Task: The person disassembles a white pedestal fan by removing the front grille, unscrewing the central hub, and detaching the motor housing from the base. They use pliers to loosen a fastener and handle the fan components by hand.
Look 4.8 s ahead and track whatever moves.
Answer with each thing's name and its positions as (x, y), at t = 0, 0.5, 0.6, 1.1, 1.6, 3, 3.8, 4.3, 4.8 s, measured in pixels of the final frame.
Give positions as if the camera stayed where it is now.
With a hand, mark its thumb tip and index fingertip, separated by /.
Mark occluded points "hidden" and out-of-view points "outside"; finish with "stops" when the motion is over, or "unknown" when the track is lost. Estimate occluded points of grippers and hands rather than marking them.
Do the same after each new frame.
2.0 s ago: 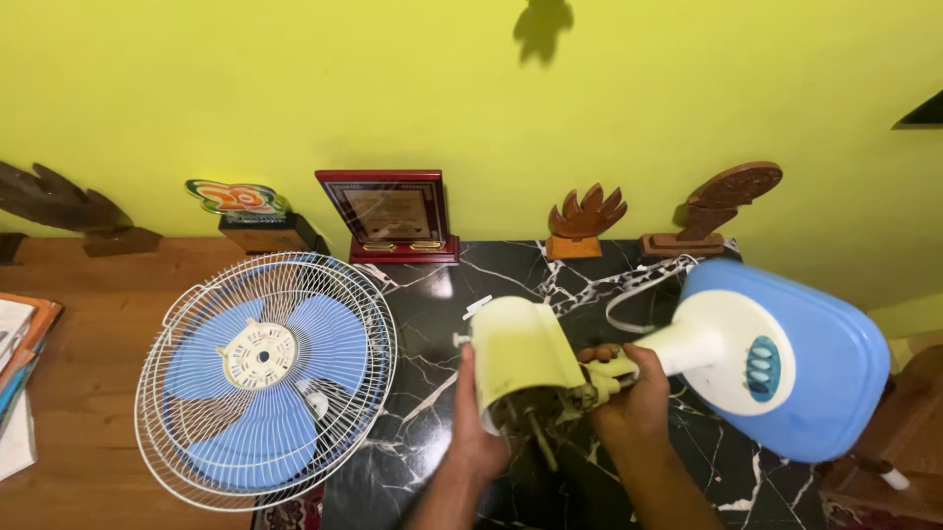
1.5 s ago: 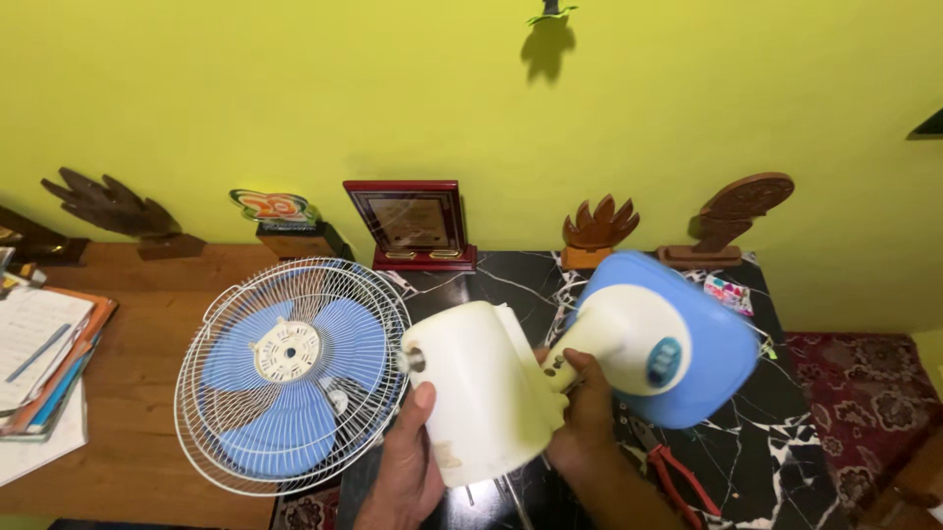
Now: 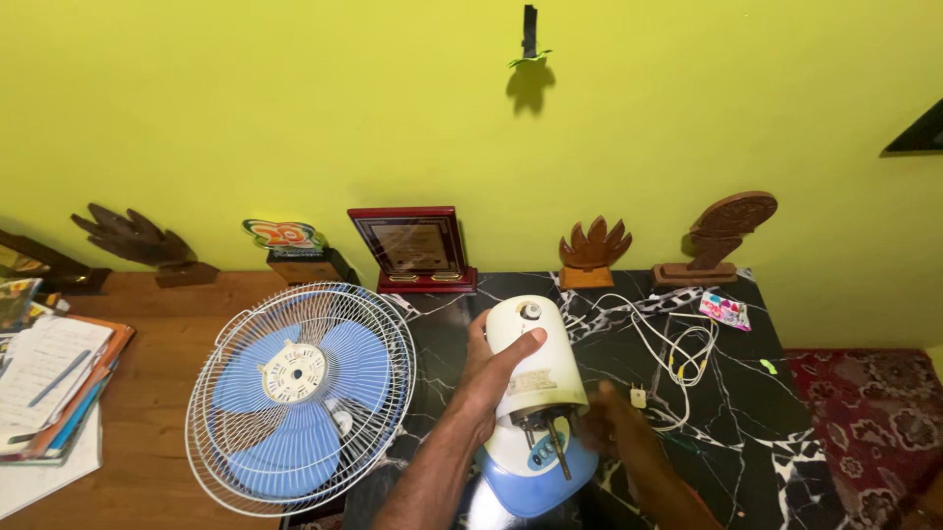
fan body with blue base and motor: (536, 442) (540, 439) (539, 440) (539, 453) (543, 458) (541, 458) (537, 463) stops
white plastic motor cover: (533, 358) (535, 362) (535, 364) (535, 374) (535, 372) (529, 374) (517, 382) (510, 384) (527, 378)
left hand: (540, 336)/(494, 315) (541, 337)/(494, 316) (540, 345)/(491, 320) (493, 341)/(521, 347) (496, 336)/(519, 336) (515, 454)/(471, 350) (502, 461)/(451, 355) (518, 457)/(459, 369) (527, 446)/(472, 356)
right hand: (610, 386)/(583, 403) (557, 331)/(550, 307) (556, 330)/(549, 306) (565, 352)/(548, 326) (579, 454)/(563, 376) (576, 437)/(560, 386) (586, 420)/(557, 377) (512, 365)/(502, 342) (543, 365)/(527, 342)

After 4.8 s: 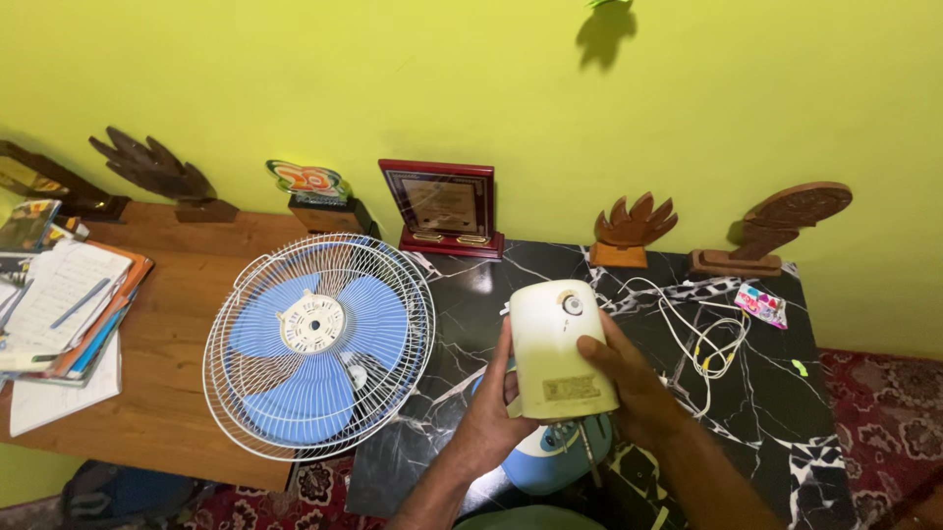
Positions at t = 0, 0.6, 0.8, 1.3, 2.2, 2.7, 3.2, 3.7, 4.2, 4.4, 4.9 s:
fan body with blue base and motor: (557, 437) (555, 440) (553, 439) (542, 422) (555, 413) (548, 389) stops
white plastic motor cover: (561, 349) (559, 353) (558, 354) (558, 334) (666, 250) (720, 341) (484, 307) (379, 302) (314, 289) (275, 293) (275, 315)
left hand: (553, 417)/(502, 318) (551, 414)/(502, 322) (545, 402)/(503, 318) (534, 385)/(513, 302) (518, 355)/(557, 356) (461, 403)/(475, 391) (355, 358)/(388, 314) (357, 307)/(339, 268) (357, 325)/(282, 276) (321, 322)/(242, 280) (299, 351)/(231, 308)
right hand: (584, 339)/(564, 311) (569, 307)/(552, 279) (572, 309)/(554, 280) (582, 285)/(558, 284) (729, 223)/(702, 209) (753, 338)/(803, 318) (459, 372)/(564, 246) (375, 323)/(441, 257) (298, 323)/(360, 246) (275, 327)/(312, 242) (275, 343)/(313, 269)

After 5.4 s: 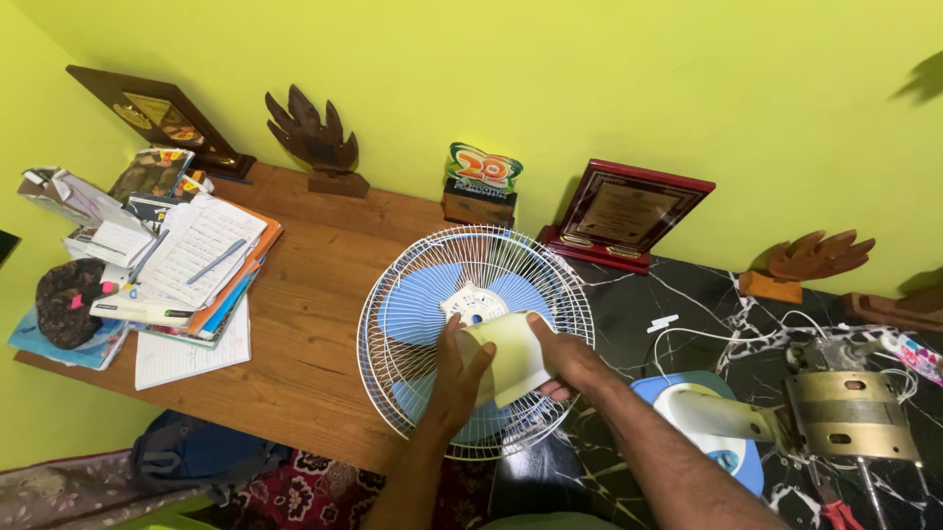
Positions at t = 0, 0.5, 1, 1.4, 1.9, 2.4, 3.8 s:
green-handled screwdriver: hidden hidden hidden hidden hidden outside (939, 476)
left hand: (488, 347)/(455, 318) (506, 350)/(492, 321) (681, 330)/(681, 302) (840, 409)/(813, 373) (822, 399)/(773, 366) outside (924, 495)/(876, 468)
right hand: (537, 313)/(529, 362) (528, 313)/(543, 332) (698, 368)/(699, 351) outside outside/(922, 442) outside (877, 471)/(866, 473)

